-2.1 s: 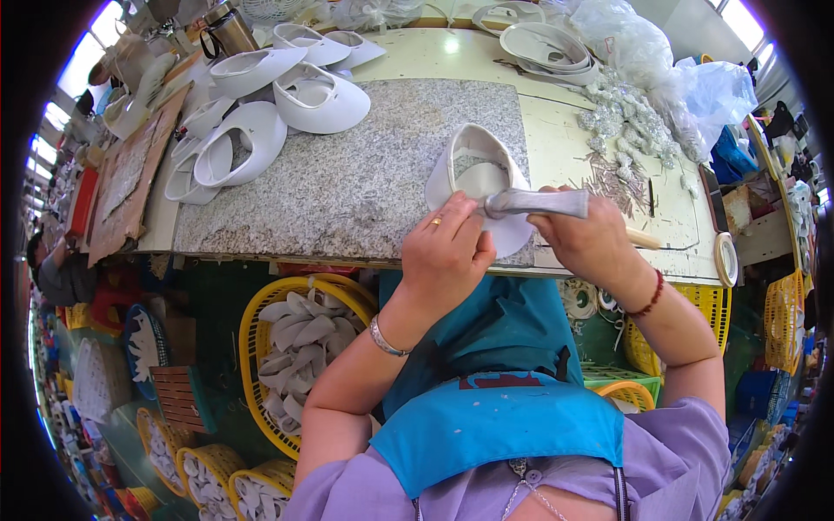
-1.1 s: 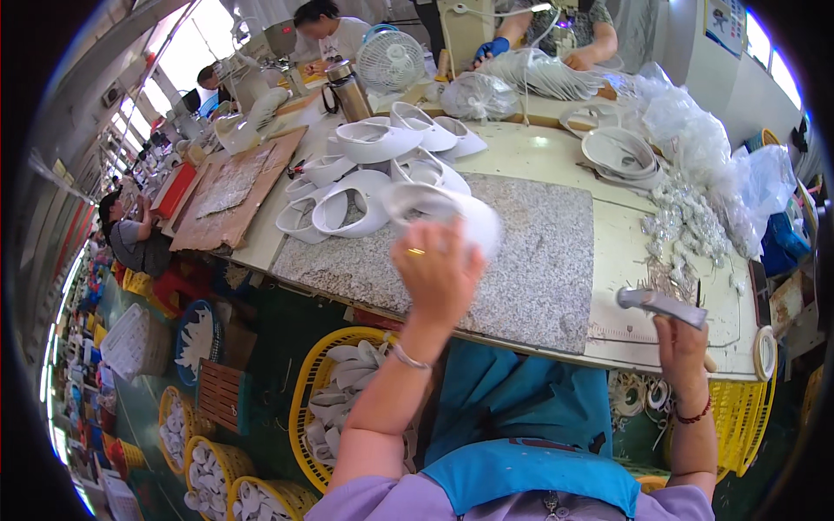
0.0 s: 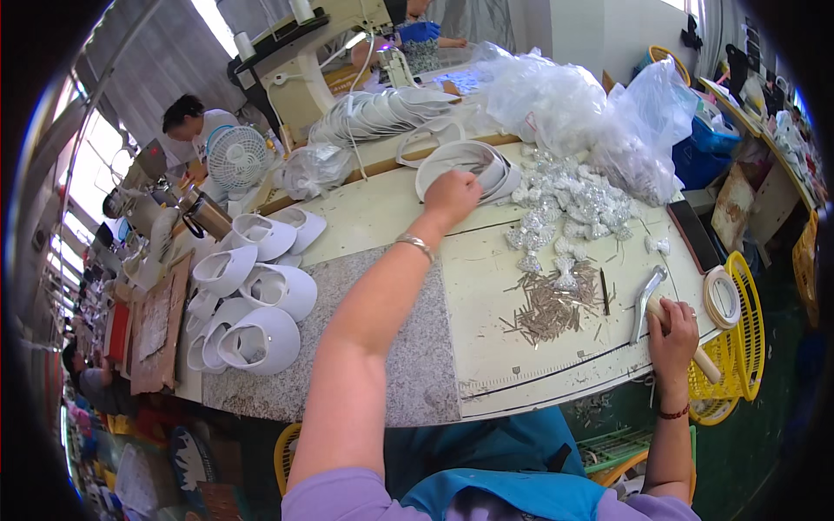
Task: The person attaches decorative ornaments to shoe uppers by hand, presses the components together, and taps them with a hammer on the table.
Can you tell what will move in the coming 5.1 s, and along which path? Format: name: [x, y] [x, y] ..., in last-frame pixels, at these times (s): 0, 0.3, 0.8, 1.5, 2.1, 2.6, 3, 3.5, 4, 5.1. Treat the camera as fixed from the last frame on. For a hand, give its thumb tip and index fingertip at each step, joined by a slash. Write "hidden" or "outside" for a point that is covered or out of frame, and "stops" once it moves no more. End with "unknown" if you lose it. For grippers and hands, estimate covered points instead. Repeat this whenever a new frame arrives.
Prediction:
white shoe upper: [456, 167] [432, 161] [394, 318] stops
sparkly white bow ornament: hidden hidden hidden [535, 232] [524, 286] [510, 310] [506, 307] [506, 306] [508, 309] [503, 317]
small metal fastening pin: hidden hidden hidden hidden hidden [538, 318] [520, 312] [522, 308] [521, 312] [514, 319]
left hand: [478, 188]/[471, 190] [430, 189]/[426, 190] [351, 347]/[366, 332] [534, 255]/[518, 246] [521, 288]/[521, 282] [500, 307]/[511, 306] [502, 308]/[511, 305] [501, 309]/[509, 300] stops
right hand: [655, 317]/[664, 303] [655, 317]/[664, 304] [586, 331]/[588, 316] [556, 314]/[565, 313] [557, 309]/[561, 309] [548, 321]/[544, 312] [525, 318]/[522, 313] [528, 312]/[523, 310] [525, 317]/[521, 318] [521, 323]/[520, 326]

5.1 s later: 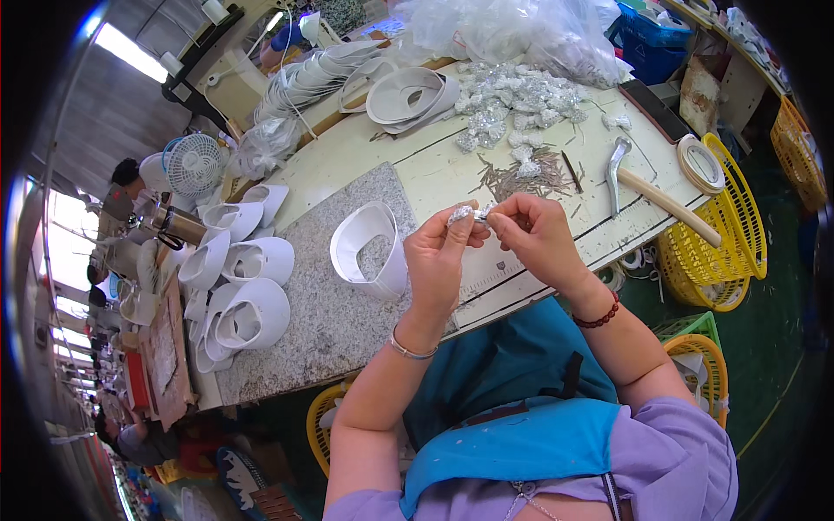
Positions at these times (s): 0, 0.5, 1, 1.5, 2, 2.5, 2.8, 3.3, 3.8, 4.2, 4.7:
left hand: [466, 214]/[473, 205] [461, 213]/[472, 201] [467, 217]/[480, 209] [459, 211]/[471, 203] [460, 210]/[473, 203] [465, 212]/[477, 209] [466, 212]/[482, 214] [466, 214]/[485, 216] [470, 213]/[487, 212] [477, 216]/[489, 209] [482, 220]/[482, 205]
right hand: [491, 218]/[493, 222] [492, 213]/[492, 220] [495, 217]/[498, 226] [501, 213]/[496, 211] [495, 214]/[488, 196] [495, 216]/[487, 196] [495, 214]/[489, 196] [498, 212]/[490, 201] [498, 217]/[496, 197] [500, 214]/[495, 204] [492, 217]/[494, 196]

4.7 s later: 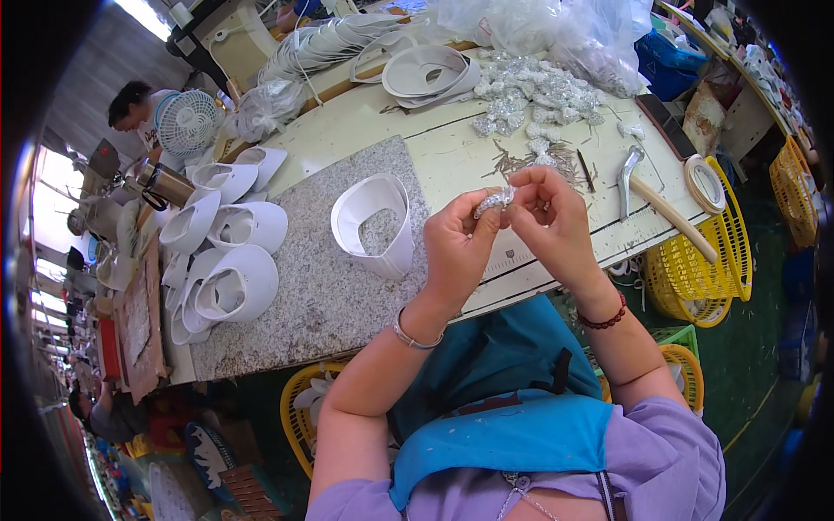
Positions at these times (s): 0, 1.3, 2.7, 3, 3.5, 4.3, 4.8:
white shoe upper: [373, 224] [373, 224] [430, 227] [437, 250] [441, 258] [444, 265] [436, 259]
sparkly white bow ornament: [495, 201] [495, 200] [462, 247] [431, 263] [435, 272] [441, 286] [453, 288]
left hand: [498, 205]/[498, 191] [488, 202]/[502, 201] [402, 212]/[388, 195] [408, 249]/[422, 220] [395, 246]/[417, 231] [417, 270]/[387, 218] [425, 287]/[436, 256]
right hand: [509, 204]/[513, 183] [509, 208]/[506, 195] [485, 250]/[488, 236] [457, 261]/[460, 252] [468, 295]/[471, 285] [450, 285]/[448, 274] [455, 288]/[451, 241]

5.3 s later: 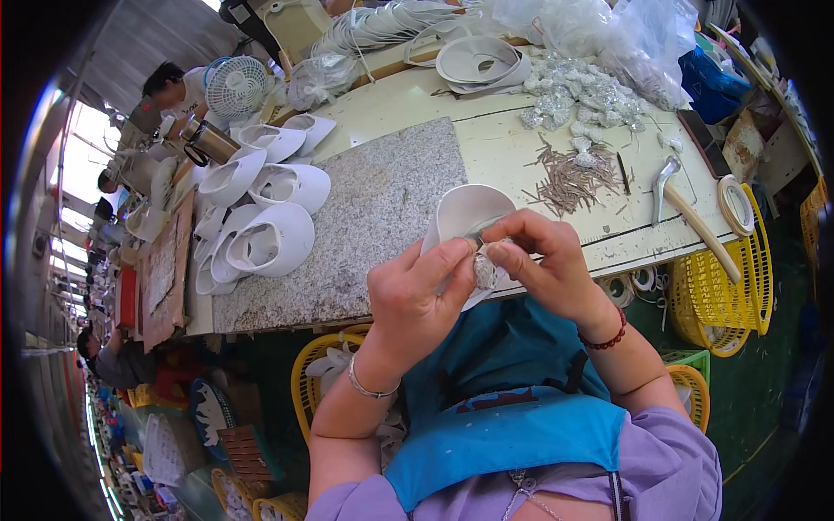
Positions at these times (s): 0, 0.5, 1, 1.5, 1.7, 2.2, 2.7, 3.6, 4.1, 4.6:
white shoe upper: [469, 234] [476, 239] [477, 236] [476, 243] [476, 243] [479, 239] [498, 227] [509, 214] [508, 229] [504, 227]
sparkly white bow ornament: [486, 266] [505, 258] [505, 255] [496, 258] [493, 257] [492, 260] hidden hidden [499, 243] [498, 244]
left hand: [469, 262]/[468, 245] [469, 263]/[470, 247] [474, 263]/[477, 243] [460, 257]/[449, 227] [459, 267]/[463, 248] [451, 274]/[466, 254] [473, 286]/[469, 239] [482, 271]/[475, 220] [479, 270]/[475, 231] [488, 270]/[480, 232]
right hand: [488, 253]/[489, 232] [489, 271]/[492, 246] [487, 264]/[493, 244] [485, 251]/[500, 247] [479, 251]/[499, 256] [476, 253]/[494, 254] [478, 248]/[496, 249] [489, 247]/[497, 214] [516, 254]/[502, 218] [515, 251]/[504, 218]

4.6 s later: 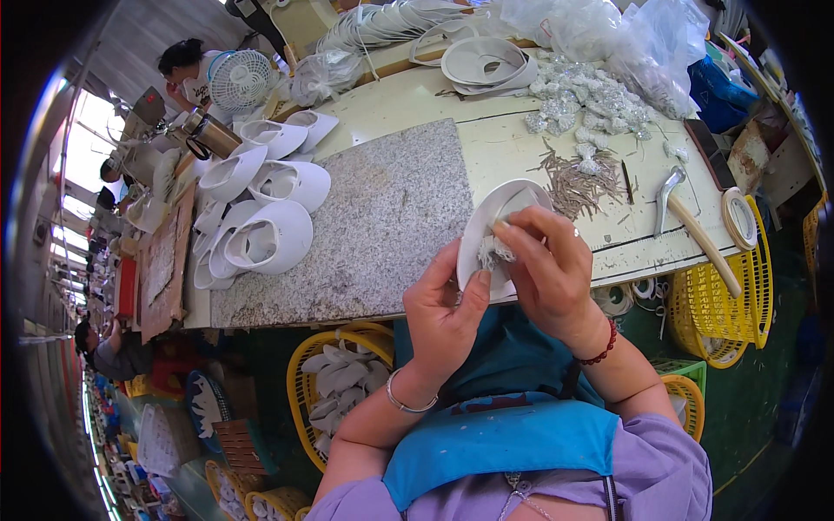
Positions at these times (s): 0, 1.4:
right hand: [512, 259]/[502, 226] [508, 263]/[501, 248]

